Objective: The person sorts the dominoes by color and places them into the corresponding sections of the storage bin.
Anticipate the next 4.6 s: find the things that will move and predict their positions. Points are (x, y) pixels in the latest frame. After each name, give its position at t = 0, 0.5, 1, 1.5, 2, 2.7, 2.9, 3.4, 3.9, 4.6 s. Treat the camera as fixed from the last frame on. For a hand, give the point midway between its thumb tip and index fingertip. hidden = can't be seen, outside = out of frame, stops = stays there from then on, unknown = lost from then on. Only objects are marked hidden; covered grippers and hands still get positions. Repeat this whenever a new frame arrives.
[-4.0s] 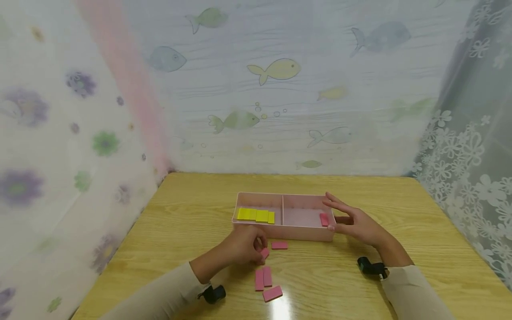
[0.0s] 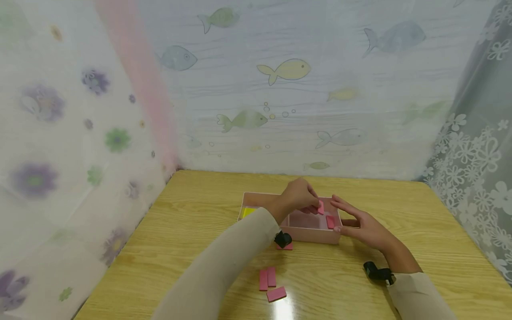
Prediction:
pink domino: (321, 207) (323, 212) (323, 217) (321, 221) stops
left hand: (318, 205) (320, 210) (316, 212) (318, 210) (327, 202) (330, 200) (330, 200) (329, 199) (325, 192) (303, 196)

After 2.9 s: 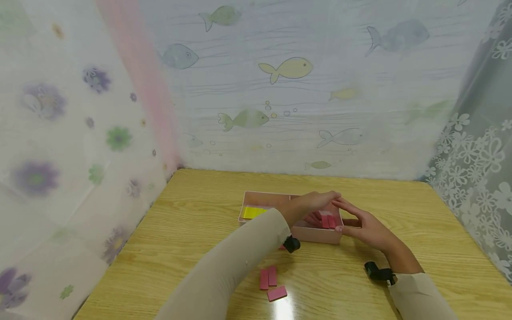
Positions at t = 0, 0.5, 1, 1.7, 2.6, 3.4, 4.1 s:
left hand: (331, 200) (331, 199) (326, 192) (304, 195) (283, 227) (287, 243) (288, 246)

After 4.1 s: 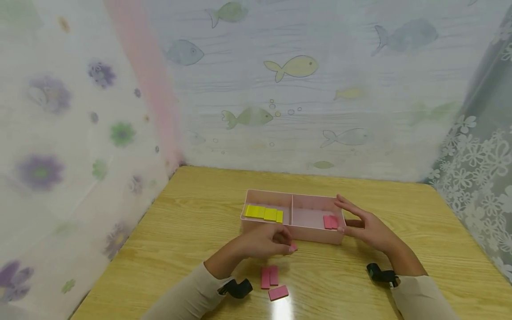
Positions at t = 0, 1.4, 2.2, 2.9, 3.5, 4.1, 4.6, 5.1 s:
pink domino: (292, 247) (298, 257) (299, 257) (300, 260) (300, 259) (300, 253) (304, 243) (306, 231)
left hand: (291, 246) (297, 251) (295, 260) (298, 263) (298, 257) (298, 251) (302, 242) (304, 229)

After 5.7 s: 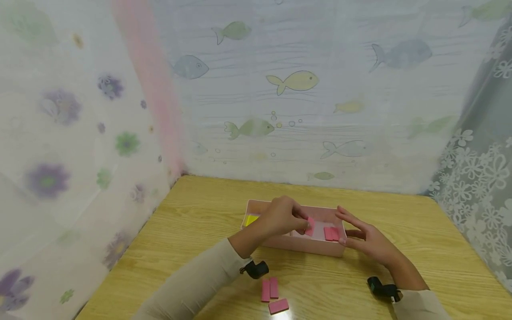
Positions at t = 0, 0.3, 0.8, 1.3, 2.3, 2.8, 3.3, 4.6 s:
pink domino: (310, 227) (311, 221) (317, 219) (319, 216) (321, 227) (319, 233) stops
left hand: (308, 226) (309, 221) (316, 219) (316, 216) (318, 222) (320, 219) (328, 214) (328, 210)

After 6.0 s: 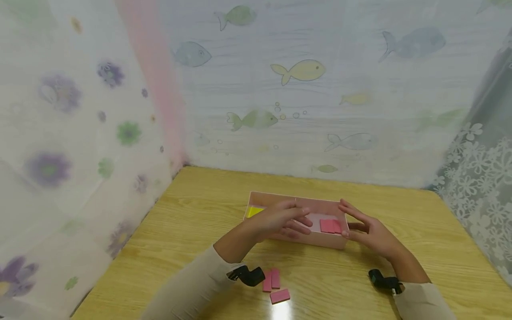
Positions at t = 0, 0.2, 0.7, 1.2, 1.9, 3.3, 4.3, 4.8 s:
pink domino: (267, 281) (267, 281) (267, 281) (267, 281) (267, 281) (264, 275) (259, 259) (261, 259)
left hand: (307, 212) (301, 218) (290, 224) (282, 234) (280, 252) (265, 265) (260, 253) (258, 261)

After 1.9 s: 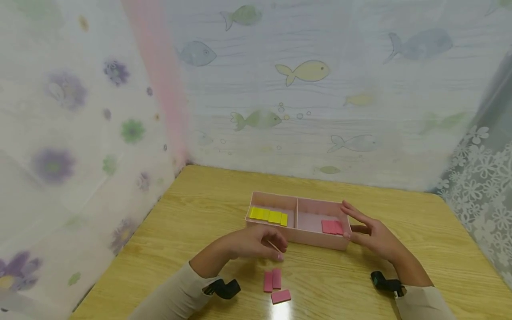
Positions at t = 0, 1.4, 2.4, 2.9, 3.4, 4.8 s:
pink domino: (268, 281) (266, 275) (260, 259) (263, 260) (262, 260) (265, 249)
left hand: (281, 253) (266, 265) (262, 253) (259, 261) (260, 260) (261, 244)

